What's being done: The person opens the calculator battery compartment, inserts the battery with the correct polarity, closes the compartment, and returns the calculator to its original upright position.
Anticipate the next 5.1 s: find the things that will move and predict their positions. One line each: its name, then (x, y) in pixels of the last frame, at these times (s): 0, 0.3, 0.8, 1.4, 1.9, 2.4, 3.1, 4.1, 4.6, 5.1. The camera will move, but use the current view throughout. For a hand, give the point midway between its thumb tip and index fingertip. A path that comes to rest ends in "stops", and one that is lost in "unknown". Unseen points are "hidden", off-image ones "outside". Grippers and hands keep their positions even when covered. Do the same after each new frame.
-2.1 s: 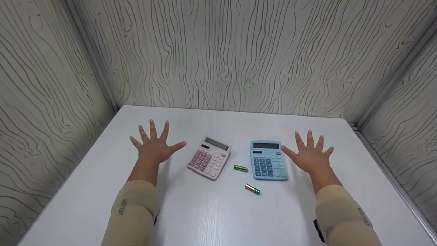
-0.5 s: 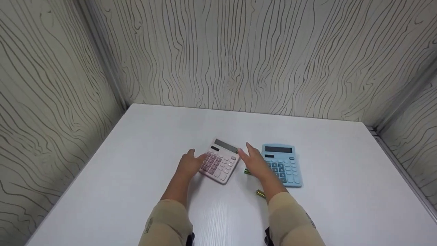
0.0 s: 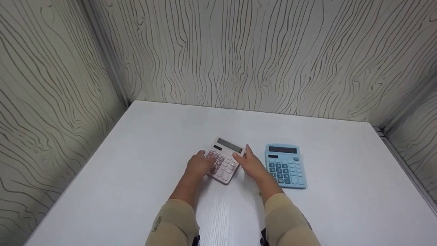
pink calculator: (224, 161) (224, 160) (223, 160) (228, 158) (232, 155) (235, 154) (238, 152) (255, 151) (251, 153) (250, 152)
left hand: (214, 160) (215, 160) (214, 161) (217, 157) (225, 159) (235, 159) (242, 162) (259, 159) (257, 159) (251, 152)
right hand: (246, 154) (244, 153) (243, 154) (250, 153) (255, 152) (256, 151) (258, 149) (275, 147) (268, 151) (268, 149)

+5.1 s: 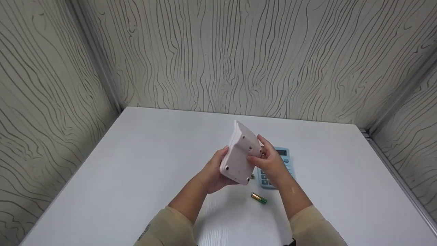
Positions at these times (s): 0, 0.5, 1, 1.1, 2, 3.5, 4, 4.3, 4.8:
pink calculator: (241, 154) (243, 158) (243, 165) (242, 167) (230, 192) (225, 206) stops
pink battery cover: (251, 143) (250, 143) (247, 152) (245, 154) (232, 178) (224, 191) stops
left hand: (241, 155) (240, 151) (238, 156) (236, 158) (223, 180) (218, 197) stops
right hand: (258, 151) (260, 152) (260, 157) (258, 159) (246, 181) (238, 199) (232, 195) (228, 196) (228, 198)

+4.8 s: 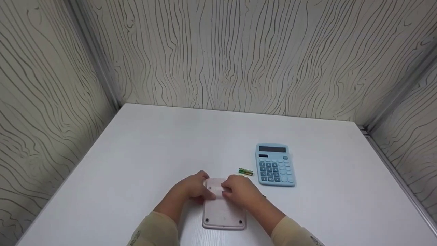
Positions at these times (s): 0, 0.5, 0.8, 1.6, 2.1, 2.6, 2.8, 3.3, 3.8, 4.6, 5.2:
pink battery cover: (221, 188) (220, 187) (220, 186) (219, 182) (228, 179) (252, 178) (258, 181) (270, 188) (270, 190) (271, 192) hidden
right hand: (227, 195) (227, 197) (228, 197) (229, 196) (237, 188) (260, 187) (266, 190) (278, 197) (277, 201) (272, 198) (260, 200)

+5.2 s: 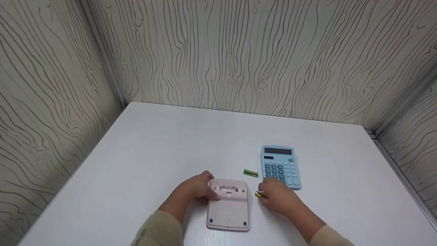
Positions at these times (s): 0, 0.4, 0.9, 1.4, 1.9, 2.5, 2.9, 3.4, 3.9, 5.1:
green and gold battery: (262, 195) (258, 197) (257, 192) (256, 184) (239, 184) (229, 185) (227, 185) (224, 188) hidden (223, 189)
right hand: (264, 202) (261, 204) (258, 201) (257, 190) (241, 186) (232, 189) (228, 190) (227, 194) stops

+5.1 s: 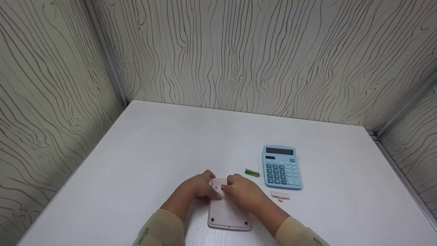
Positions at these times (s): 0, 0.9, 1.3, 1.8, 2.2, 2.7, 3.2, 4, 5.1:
pink battery cover: (280, 195) (280, 195) (280, 195) (279, 195) (278, 195) (277, 194) (276, 195) (262, 185) (229, 182)
right hand: (228, 194) (229, 195) (231, 198) (250, 194) (270, 194) (282, 204) (282, 205) (269, 193) (236, 194)

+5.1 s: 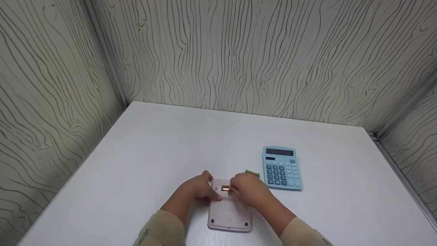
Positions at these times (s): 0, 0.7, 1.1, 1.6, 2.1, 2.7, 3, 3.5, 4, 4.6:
right hand: (236, 195) (234, 198) (234, 200) (234, 202) (235, 202) (240, 196) (245, 192) (253, 192) stops

